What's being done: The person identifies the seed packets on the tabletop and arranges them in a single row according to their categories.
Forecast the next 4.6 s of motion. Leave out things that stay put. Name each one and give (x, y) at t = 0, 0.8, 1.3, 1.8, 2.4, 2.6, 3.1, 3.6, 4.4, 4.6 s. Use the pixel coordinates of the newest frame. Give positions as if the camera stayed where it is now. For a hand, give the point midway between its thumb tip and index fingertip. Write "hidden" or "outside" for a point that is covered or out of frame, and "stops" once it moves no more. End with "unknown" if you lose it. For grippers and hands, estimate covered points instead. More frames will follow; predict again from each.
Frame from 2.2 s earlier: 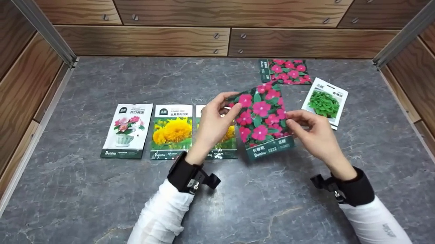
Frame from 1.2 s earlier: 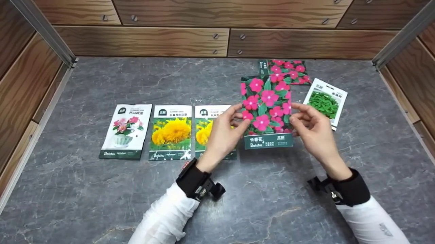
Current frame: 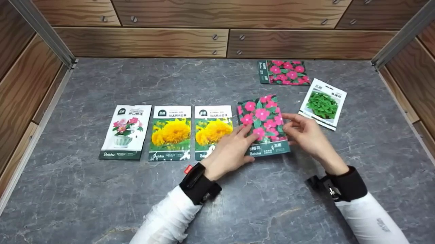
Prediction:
white mint seed packet: (323, 104) (323, 104) (323, 104) (323, 104) (323, 104) (323, 104) (323, 104) (310, 108) (306, 116) (306, 116)
left hand: (262, 148) (258, 155) (258, 154) (257, 153) (259, 148) (262, 145) (264, 136) (273, 133) (295, 130) (300, 130)
right hand: (286, 125) (278, 140) (277, 143) (275, 143) (282, 135) (295, 128) (308, 127) (303, 137) (315, 135) (324, 125)

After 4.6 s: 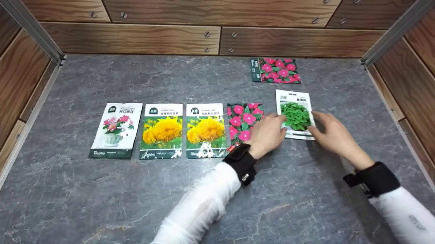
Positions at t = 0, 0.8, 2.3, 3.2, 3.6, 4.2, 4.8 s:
white mint seed packet: (296, 115) (297, 114) (299, 115) (296, 124) (293, 127) stops
left hand: (290, 127) (288, 131) (286, 124) (294, 147) (291, 150) stops
right hand: (313, 123) (318, 116) (319, 114) (314, 121) (310, 126) (307, 128) (307, 129)

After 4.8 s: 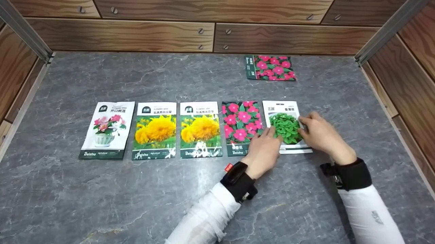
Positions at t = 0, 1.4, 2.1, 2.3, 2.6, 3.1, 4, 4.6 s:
pink periwinkle seed packet: (270, 68) (270, 68) (270, 68) (269, 67) (254, 73) (240, 78) (244, 68) (253, 58)
left hand: (285, 148) (255, 110) (239, 97) (237, 95) (237, 94) (234, 92) (231, 80) (236, 90)
right hand: (302, 126) (299, 99) (291, 84) (287, 85) (277, 89) (265, 92) (269, 86) (276, 84)

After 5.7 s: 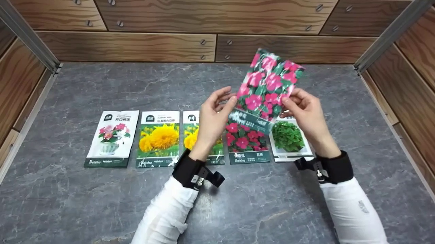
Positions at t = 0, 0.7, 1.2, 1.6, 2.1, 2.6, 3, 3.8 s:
pink periwinkle seed packet: (266, 91) (266, 99) (291, 110) (311, 119) (328, 125) (328, 132) (325, 133) (324, 134)
left hand: (239, 100) (249, 108) (277, 125) (304, 133) (322, 151) (322, 160) stops
right hand: (286, 103) (289, 103) (314, 111) (332, 118) (346, 125) (348, 130) (345, 132) (343, 133)

